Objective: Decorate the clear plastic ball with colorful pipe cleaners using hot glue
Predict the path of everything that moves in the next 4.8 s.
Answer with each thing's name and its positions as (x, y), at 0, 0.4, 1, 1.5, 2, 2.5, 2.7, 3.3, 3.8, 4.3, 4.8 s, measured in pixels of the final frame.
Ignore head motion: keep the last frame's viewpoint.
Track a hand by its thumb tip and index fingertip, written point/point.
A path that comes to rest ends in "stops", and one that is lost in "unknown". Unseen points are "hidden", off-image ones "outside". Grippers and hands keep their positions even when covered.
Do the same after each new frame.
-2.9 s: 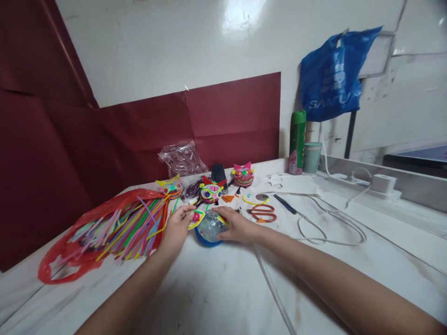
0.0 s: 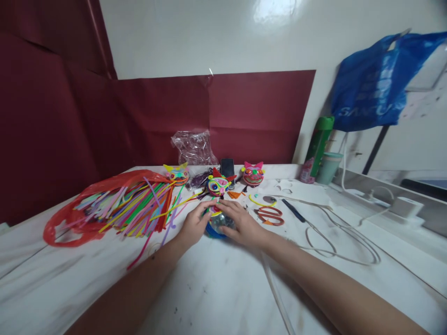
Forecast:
pink, green and yellow eye decoration: (214, 212) (212, 208) (212, 207) (213, 209) (209, 203) (216, 208) (215, 208) (213, 209) (212, 211) (213, 219) (215, 221)
pink, green and yellow eye decoration: hidden (231, 211) (231, 212) (231, 212) (227, 205) (232, 206) (232, 206) (231, 207) (231, 210) (234, 215) (238, 220)
left hand: (212, 212)/(217, 204) (209, 210)/(214, 206) (208, 210)/(211, 200) (207, 214)/(218, 209) (206, 209)/(208, 203) (211, 213)/(218, 207) (210, 212)/(218, 206) (208, 213)/(216, 208) (211, 218)/(217, 211) (211, 228)/(222, 223) (212, 232)/(224, 228)
right hand: (222, 230)/(214, 204) (232, 212)/(220, 195) (230, 215)/(217, 208) (232, 212)/(218, 208) (233, 206)/(223, 197) (234, 208)/(226, 202) (236, 209)/(225, 201) (233, 209)/(225, 202) (226, 222)/(226, 206) (235, 226)/(231, 211) (238, 214)/(233, 210)

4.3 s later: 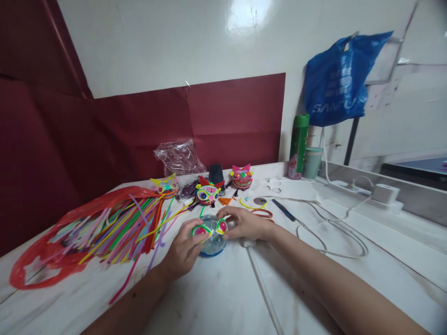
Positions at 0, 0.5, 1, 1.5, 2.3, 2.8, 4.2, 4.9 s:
pink, green and yellow eye decoration: (200, 234) (203, 236) (201, 233) (201, 231) (201, 230) (201, 229) (200, 231) (209, 227)
left hand: (199, 244)/(209, 237) (201, 248)/(211, 242) (200, 244)/(209, 237) (198, 241)/(207, 235) (199, 240)/(206, 233) (199, 239)/(206, 232) (203, 238)/(204, 224) (200, 235)/(202, 218)
right hand: (223, 239)/(218, 223) (225, 226)/(220, 222) (222, 227)/(218, 221) (220, 228)/(218, 222) (221, 227)/(217, 222) (219, 222)/(216, 221) (210, 232)/(207, 230) (209, 228)/(217, 226)

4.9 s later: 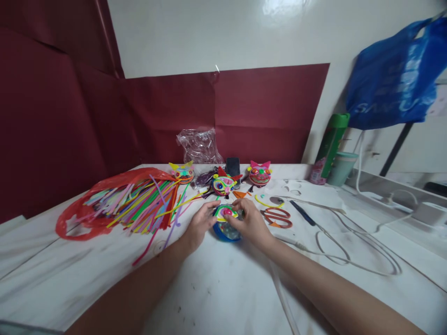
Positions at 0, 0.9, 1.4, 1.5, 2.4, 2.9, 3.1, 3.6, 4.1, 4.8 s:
clear plastic ball with blue trim: (227, 226) (228, 227) (227, 222) (228, 220) (222, 216) (224, 221) stops
pink, green and yellow eye decoration: (227, 213) (227, 214) (223, 211) (221, 210) (208, 204) (212, 210) (212, 211) (213, 212) (216, 214) (222, 210)
pink, green and yellow eye decoration: hidden hidden hidden (240, 213) (227, 205) (233, 210) (233, 210) (234, 211) hidden hidden
left hand: (218, 219)/(220, 204) (218, 217)/(226, 212) (218, 217)/(226, 211) (217, 216)/(223, 210) (211, 211)/(207, 202) (214, 215)/(214, 211) (215, 216)/(214, 213) (216, 217)/(215, 214) (218, 219)/(219, 210) (214, 214)/(216, 205)
right hand: (227, 214)/(235, 214) (228, 214)/(234, 214) (234, 207)/(230, 202) (239, 204)/(232, 199) (235, 209)/(232, 211) (229, 221)/(227, 207) (229, 222)/(227, 207) (228, 221)/(227, 202) (227, 221)/(221, 216) (229, 218)/(225, 215)

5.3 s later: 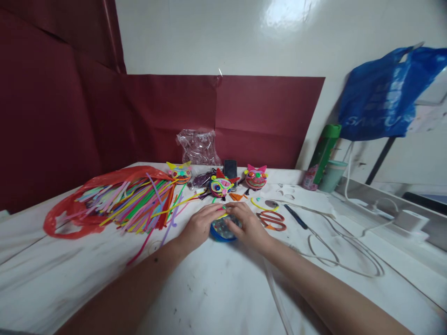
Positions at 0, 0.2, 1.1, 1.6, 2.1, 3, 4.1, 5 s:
pink, green and yellow eye decoration: (220, 214) (222, 211) (218, 209) (218, 209) (219, 209) (222, 215) (221, 212) (210, 206)
pink, green and yellow eye decoration: hidden hidden (239, 214) (237, 213) (234, 214) (238, 219) (236, 217) (228, 206)
left hand: (213, 217)/(227, 212) (213, 217)/(226, 212) (222, 231)/(221, 210) (223, 232)/(222, 210) (223, 232)/(223, 211) (226, 237)/(229, 218) (225, 235)/(226, 215) (218, 224)/(212, 206)
right hand: (227, 220)/(222, 215) (230, 219)/(223, 206) (239, 203)/(229, 197) (243, 199)/(235, 197) (237, 206)/(234, 211) stops

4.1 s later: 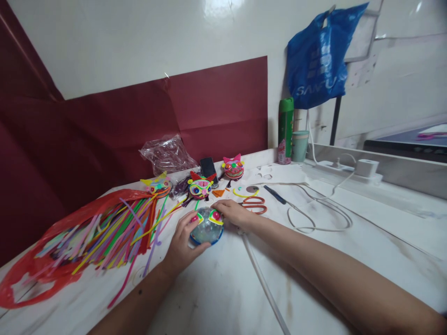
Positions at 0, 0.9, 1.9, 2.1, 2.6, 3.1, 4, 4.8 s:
clear plastic ball with blue trim: (206, 229) (201, 225) (195, 220) (195, 220) (196, 221) (196, 221) (200, 225) (205, 228)
pink, green and yellow eye decoration: (196, 220) (187, 216) hidden hidden hidden hidden (191, 215) (200, 217)
pink, green and yellow eye decoration: (216, 218) (206, 209) (197, 203) (198, 203) (199, 204) (199, 204) (210, 212) (217, 212)
left hand: (206, 240)/(200, 221) (200, 231)/(189, 214) (186, 221)/(179, 212) (187, 223)/(179, 213) (189, 226)/(179, 212) (190, 226)/(179, 212) (201, 236)/(194, 218) (195, 230)/(198, 207)
right hand: (214, 206)/(210, 213) (214, 207)/(211, 213) (209, 210)/(208, 209) (207, 209)/(209, 210) (205, 207)/(212, 208) (208, 203)/(211, 206) (205, 211)/(207, 210) (203, 216)/(206, 212)

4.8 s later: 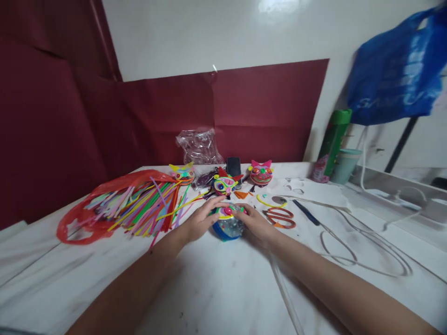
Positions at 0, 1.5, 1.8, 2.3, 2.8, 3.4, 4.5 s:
pink, green and yellow eye decoration: (226, 212) (222, 213) (222, 213) (224, 213) (219, 216) (212, 217) (212, 212)
pink, green and yellow eye decoration: (242, 211) (234, 212) (235, 211) (235, 210) (233, 210) stops
left hand: (219, 223)/(224, 201) (218, 219)/(221, 215) (217, 217)/(223, 212) (219, 218)/(224, 214) (217, 218)/(226, 215) (210, 218)/(221, 217) (208, 218)/(215, 214)
right hand: (227, 211)/(229, 208) (222, 219)/(226, 208) (222, 219)/(226, 207) (222, 218)/(226, 207) (223, 213)/(227, 208) (217, 215)/(226, 206) (228, 210)/(224, 208)

